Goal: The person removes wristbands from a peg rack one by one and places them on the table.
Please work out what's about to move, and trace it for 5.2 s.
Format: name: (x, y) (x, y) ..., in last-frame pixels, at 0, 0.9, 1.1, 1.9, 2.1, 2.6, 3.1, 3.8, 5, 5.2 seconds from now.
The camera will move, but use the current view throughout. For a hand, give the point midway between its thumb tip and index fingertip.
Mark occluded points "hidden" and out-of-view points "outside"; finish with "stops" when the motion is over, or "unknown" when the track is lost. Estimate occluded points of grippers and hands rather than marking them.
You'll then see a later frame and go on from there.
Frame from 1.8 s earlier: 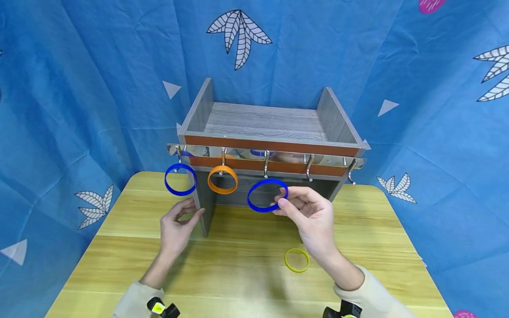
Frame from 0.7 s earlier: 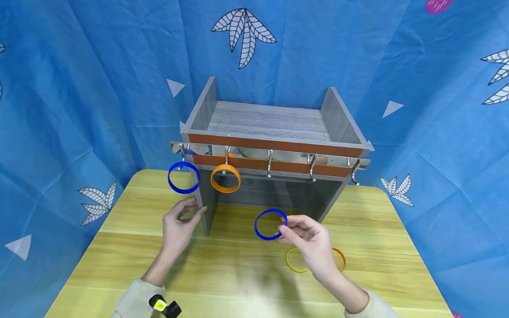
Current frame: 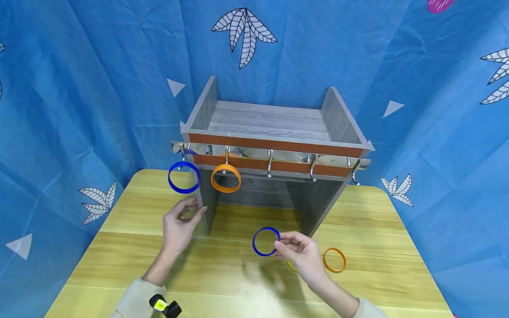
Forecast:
blue wristband: (266, 241) (263, 258) (263, 261) (262, 263) stops
right hand: (276, 241) (273, 256) (272, 258) (270, 259) (270, 260) (271, 263) (277, 263) (300, 244) (338, 214) (337, 209)

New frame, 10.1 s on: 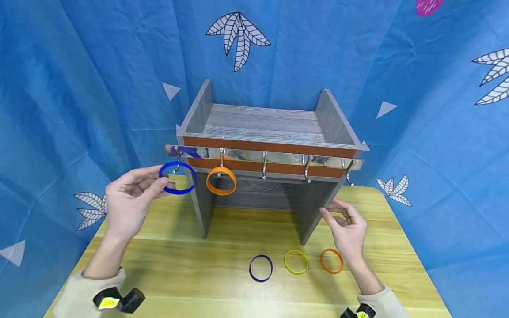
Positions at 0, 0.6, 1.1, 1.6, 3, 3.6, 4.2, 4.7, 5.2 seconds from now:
blue wristband: (177, 178) (176, 188) (194, 209) (211, 227) (230, 255) (232, 266) stops
left hand: (169, 174) (166, 186) (187, 207) (205, 222) (228, 248) (232, 257) (232, 258) (229, 258) (222, 251)

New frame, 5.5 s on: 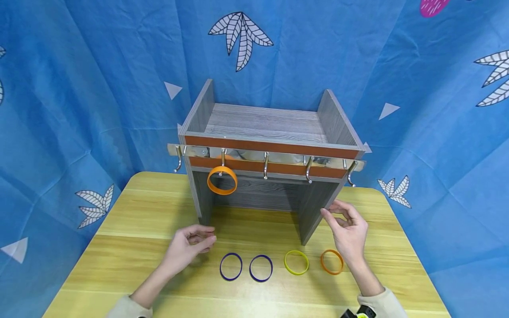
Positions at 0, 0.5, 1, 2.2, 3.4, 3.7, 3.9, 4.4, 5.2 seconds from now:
orange wristband: (222, 181) (222, 181) (222, 181) (223, 183) (217, 189) (213, 198) (211, 205) (205, 220) (202, 241)
left hand: (217, 234) (212, 208) (212, 189) (215, 183) (208, 187) (205, 193) (202, 199) (198, 215) (199, 235)

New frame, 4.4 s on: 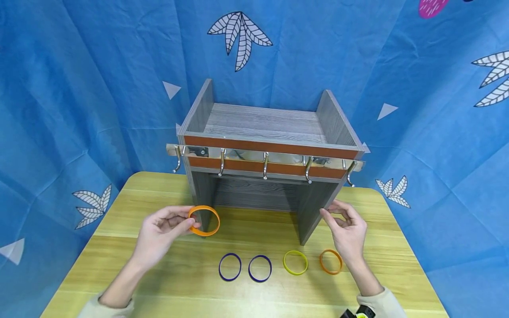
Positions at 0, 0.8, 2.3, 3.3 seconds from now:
orange wristband: (204, 221) (201, 242) (199, 264) (199, 264)
left hand: (197, 215) (198, 235) (198, 257) unknown

